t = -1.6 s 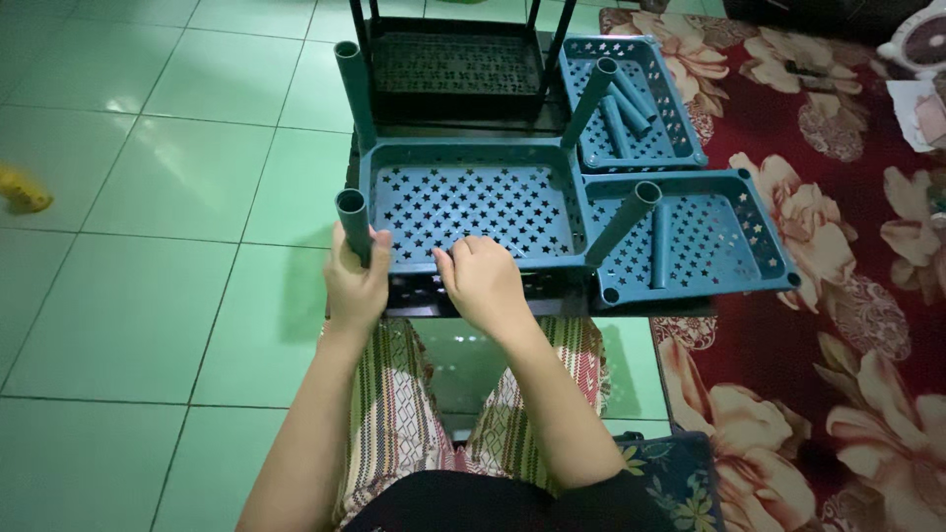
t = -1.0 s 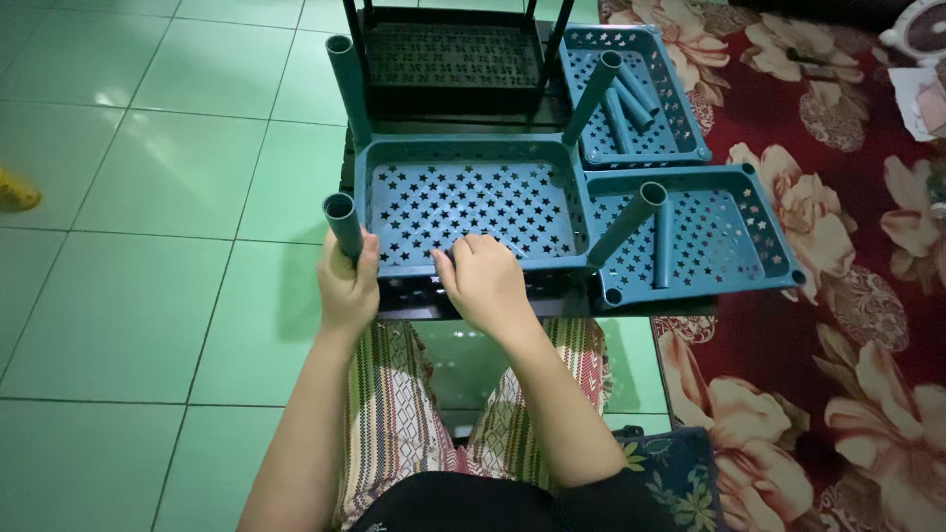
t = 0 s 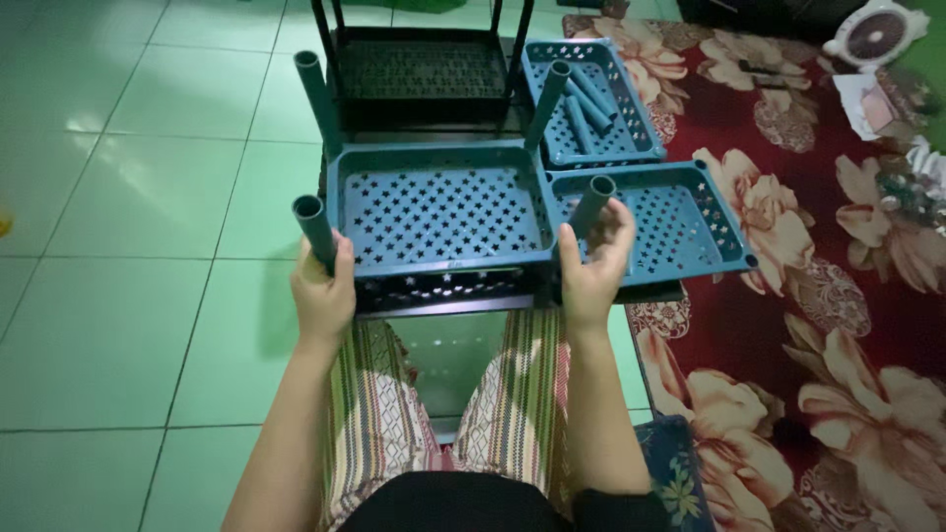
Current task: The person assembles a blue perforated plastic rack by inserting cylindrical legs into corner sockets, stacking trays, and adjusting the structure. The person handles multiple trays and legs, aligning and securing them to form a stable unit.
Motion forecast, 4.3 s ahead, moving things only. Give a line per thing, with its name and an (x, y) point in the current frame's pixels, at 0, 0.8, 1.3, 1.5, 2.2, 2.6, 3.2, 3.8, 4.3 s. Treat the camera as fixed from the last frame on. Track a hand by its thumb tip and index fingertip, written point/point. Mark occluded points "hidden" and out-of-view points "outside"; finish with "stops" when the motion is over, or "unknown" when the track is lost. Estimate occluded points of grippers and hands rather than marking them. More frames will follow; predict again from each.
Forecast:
left hand: (345, 241)/(340, 243) (340, 241)/(341, 246) (341, 243)/(343, 243) (338, 241)/(341, 243) (348, 205)/(346, 226) (351, 211)/(346, 232) (365, 280)/(323, 233) (371, 276)/(340, 246) (372, 284)/(322, 235)
right hand: (567, 229)/(602, 207) (568, 204)/(567, 222) (567, 208)/(567, 228) (566, 210)/(565, 231) (564, 193)/(567, 208) (563, 195)/(565, 210) (561, 250)/(574, 223) (553, 249)/(559, 235) (617, 255)/(649, 236)

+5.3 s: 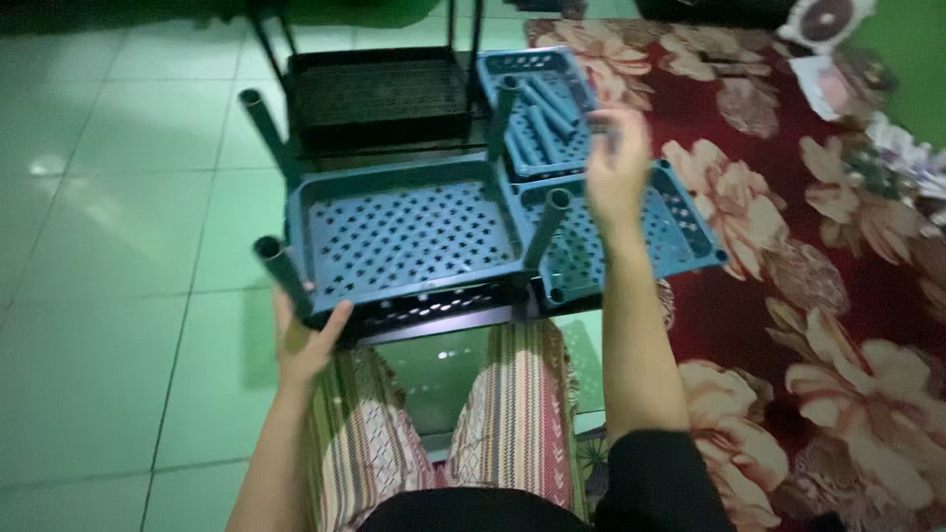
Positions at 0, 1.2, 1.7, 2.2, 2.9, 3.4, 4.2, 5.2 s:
blue perforated tray with four upright legs: (409, 236) (411, 211) (419, 212) (419, 212) (369, 231) (409, 228) (405, 226) (418, 240)
left hand: (348, 304)/(303, 275) (361, 301)/(300, 249) (356, 300)/(313, 252) (355, 303)/(321, 264) (327, 302)/(275, 265) (321, 246)/(310, 258) (305, 251)/(305, 270) (347, 321)/(308, 283)
right hand: (598, 141)/(591, 121) (242, 105)/(261, 129) (239, 114)/(260, 131) (249, 115)/(266, 131) (416, 209)/(416, 183) (529, 224)/(530, 231) (525, 220)/(527, 234) (636, 304)/(629, 291)

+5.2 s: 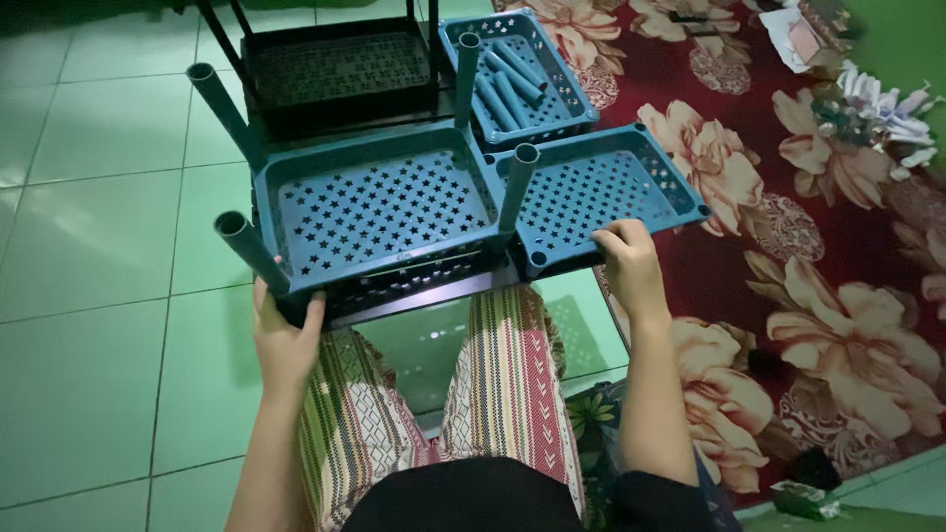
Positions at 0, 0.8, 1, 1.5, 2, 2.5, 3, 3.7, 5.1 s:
blue perforated tray with four upright legs: (381, 207) (350, 218) stops
blue perforated tray: (594, 198) outside outside (329, 53) (331, 56) (330, 77) (339, 88) (348, 74) (352, 86)
left hand: (320, 295)/(275, 260) (309, 272)/(238, 234) (282, 245)/(211, 202) (229, 215)/(192, 183) (230, 213)/(202, 184) (222, 217)/(190, 186) (216, 223)/(192, 197) (222, 218)/(197, 191) (215, 220)/(186, 190)
right hand: (606, 247)/(597, 235) (547, 50)/(534, 41) (399, 73)/(381, 55) (341, 137)/(305, 119) (346, 148)/(311, 137) (354, 165)/(317, 136) (544, 128)/(548, 102) (518, 150)/(546, 102) (521, 170)/(553, 96)

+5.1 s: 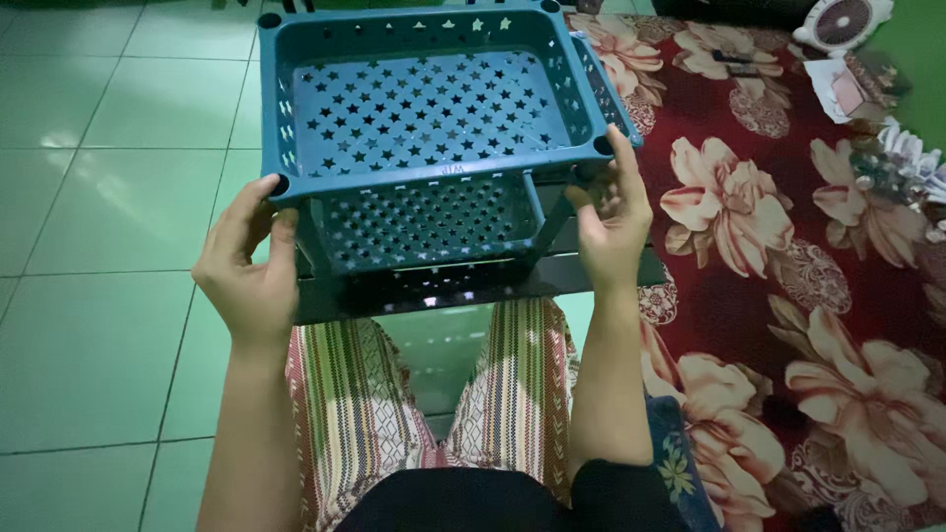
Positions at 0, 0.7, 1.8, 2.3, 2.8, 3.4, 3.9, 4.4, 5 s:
blue perforated tray with four upright legs: (429, 219) (429, 219) (429, 219) (429, 219) (429, 219) (429, 219) (429, 219) (417, 233) (404, 217)
blue perforated tray: (426, 103) (414, 99) (412, 102) (408, 100) (410, 110) (409, 121) (414, 115) (408, 116) (408, 99)
left hand: (287, 210)/(269, 179) (277, 206)/(259, 172) (276, 209)/(253, 172) (274, 208)/(252, 173) (275, 212)/(254, 177) (271, 224)/(250, 188) (245, 212)/(293, 195) (258, 198)/(303, 209) (205, 207)/(239, 167)
right hand: (570, 197)/(611, 130) (566, 186)/(598, 123) (561, 185)/(586, 123) (556, 178)/(589, 121) (563, 183)/(584, 135) (552, 195)/(586, 152) (592, 181)/(581, 151) (599, 157)/(559, 202) (608, 179)/(594, 154)

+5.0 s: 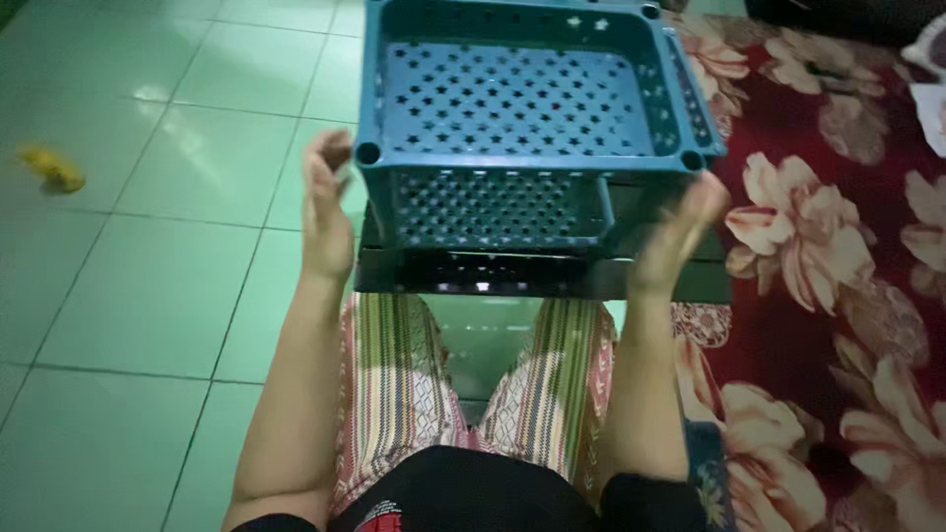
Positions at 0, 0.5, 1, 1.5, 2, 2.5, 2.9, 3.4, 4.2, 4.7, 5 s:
blue perforated tray with four upright legs: (491, 208) (503, 219) (504, 212) (507, 218) (514, 214) (480, 225) (479, 219) (482, 216) (483, 218) (445, 216) (472, 215)
blue perforated tray: (520, 92) (527, 103) (526, 95) (533, 100) (518, 96) (517, 118) (522, 114) (516, 107) (504, 106) (460, 105) (396, 119)
left hand: (315, 168)/(346, 135) (378, 105)/(374, 62) (418, 123)/(400, 63) (421, 135)/(423, 77) (496, 155)/(472, 78) (635, 220)/(663, 173) (620, 217)/(662, 171) (599, 235)/(647, 198) (380, 253)/(360, 232) (452, 276)/(400, 228) (472, 291)/(448, 261)
right hand: (707, 203)/(695, 175) (366, 207)/(380, 190) (367, 204)/(372, 213) (366, 206)/(373, 216) (583, 248)/(615, 236) (610, 198)/(614, 195) (606, 199)/(603, 205) (623, 195)/(616, 190) (582, 256)/(595, 230) (508, 278)/(528, 260) (472, 295)/(475, 269)

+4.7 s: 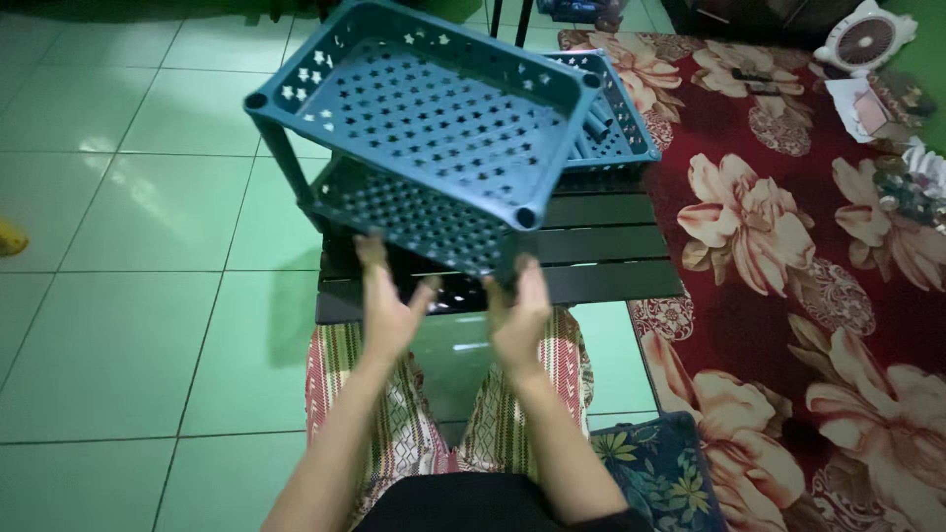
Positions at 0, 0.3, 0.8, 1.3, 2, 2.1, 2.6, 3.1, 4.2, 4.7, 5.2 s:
blue perforated tray with four upright legs: (421, 219) (447, 217) (416, 225) (373, 284) (469, 262) (467, 260) (461, 227) (481, 219) stops
blue perforated tray: (426, 112) (366, 131) (378, 107) (358, 134) (474, 149) (478, 151) (472, 117) (474, 108) (470, 106) (478, 105) (463, 127)
left hand: (434, 278)/(379, 236) (454, 291)/(429, 265) (395, 260)/(357, 243) (291, 267)/(288, 261) (358, 189)/(358, 188) (360, 189)/(358, 177) (343, 233)/(346, 211) (376, 204)/(337, 163) (363, 210)/(319, 163) (360, 211)/(318, 161) (518, 192)/(517, 127)
right hand: (487, 274)/(505, 254) (455, 294)/(456, 268) (441, 292)/(435, 273) (507, 220)/(489, 192) (519, 281)/(508, 266) (519, 281)/(508, 267) (491, 271)/(487, 253) (371, 169)/(348, 130) (361, 198)/(320, 153) (372, 202)/(333, 148) (616, 216)/(633, 193)

